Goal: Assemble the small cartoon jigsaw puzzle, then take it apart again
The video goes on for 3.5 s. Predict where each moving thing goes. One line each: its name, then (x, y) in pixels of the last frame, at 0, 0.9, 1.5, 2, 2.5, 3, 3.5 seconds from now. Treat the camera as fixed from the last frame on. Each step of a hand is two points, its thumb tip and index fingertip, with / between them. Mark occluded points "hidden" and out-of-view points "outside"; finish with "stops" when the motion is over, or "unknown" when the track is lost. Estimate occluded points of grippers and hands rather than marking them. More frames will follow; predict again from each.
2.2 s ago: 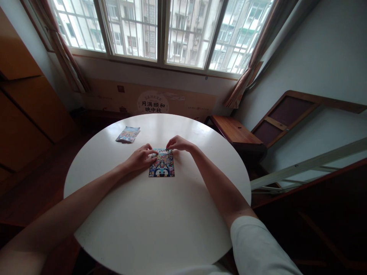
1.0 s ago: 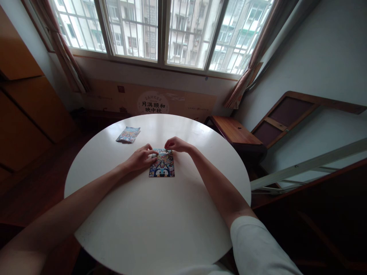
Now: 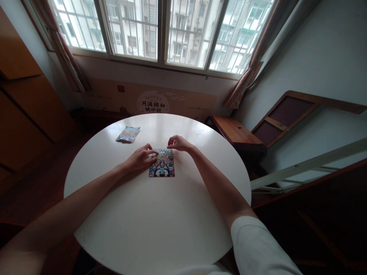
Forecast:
left hand: (156, 158)/(159, 155) (156, 158)/(158, 155) (157, 158)/(159, 155) (156, 158)/(159, 155) (156, 158)/(159, 155) (156, 158)/(159, 155) (150, 149)/(151, 147)
right hand: (168, 149)/(168, 148) (185, 150)/(186, 149) (164, 148)/(165, 147) (161, 152)/(160, 151) (162, 148)/(163, 149) (163, 151)/(164, 150) (151, 151)/(157, 147)

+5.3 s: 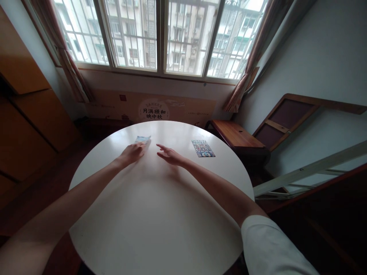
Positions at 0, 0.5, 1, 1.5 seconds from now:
cartoon-printed puzzle packet: (142, 144) (178, 144) (184, 147) (185, 146)
left hand: (145, 152)/(147, 150) (169, 162)/(173, 156) (163, 161)/(162, 161) (159, 165)/(155, 151)
right hand: (158, 153)/(158, 144) (184, 146)/(180, 144) (189, 147)/(189, 147) (164, 158)/(167, 150)

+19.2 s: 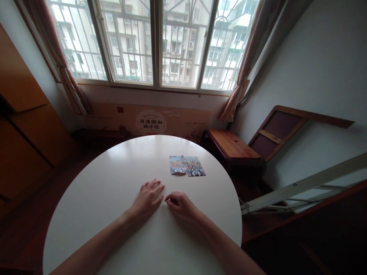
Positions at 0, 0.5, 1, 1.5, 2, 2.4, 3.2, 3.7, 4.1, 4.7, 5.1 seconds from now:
small cartoon jigsaw puzzle: (194, 167) (194, 167) (194, 167) (194, 167) (192, 167) (187, 174) (187, 178) (181, 181) (180, 181) (177, 184) (177, 184)
cartoon-printed puzzle packet: (178, 165) (178, 165) (178, 165) (169, 163) stops
right hand: (168, 202)/(165, 205) (175, 192)/(171, 194) (176, 182)/(175, 179) (177, 173)/(180, 165) (184, 175)/(188, 168) (183, 173)/(190, 165) (190, 177)/(201, 172) (189, 177)/(194, 168) (187, 174)/(190, 169) (186, 173)/(189, 167) (182, 175)/(186, 169)

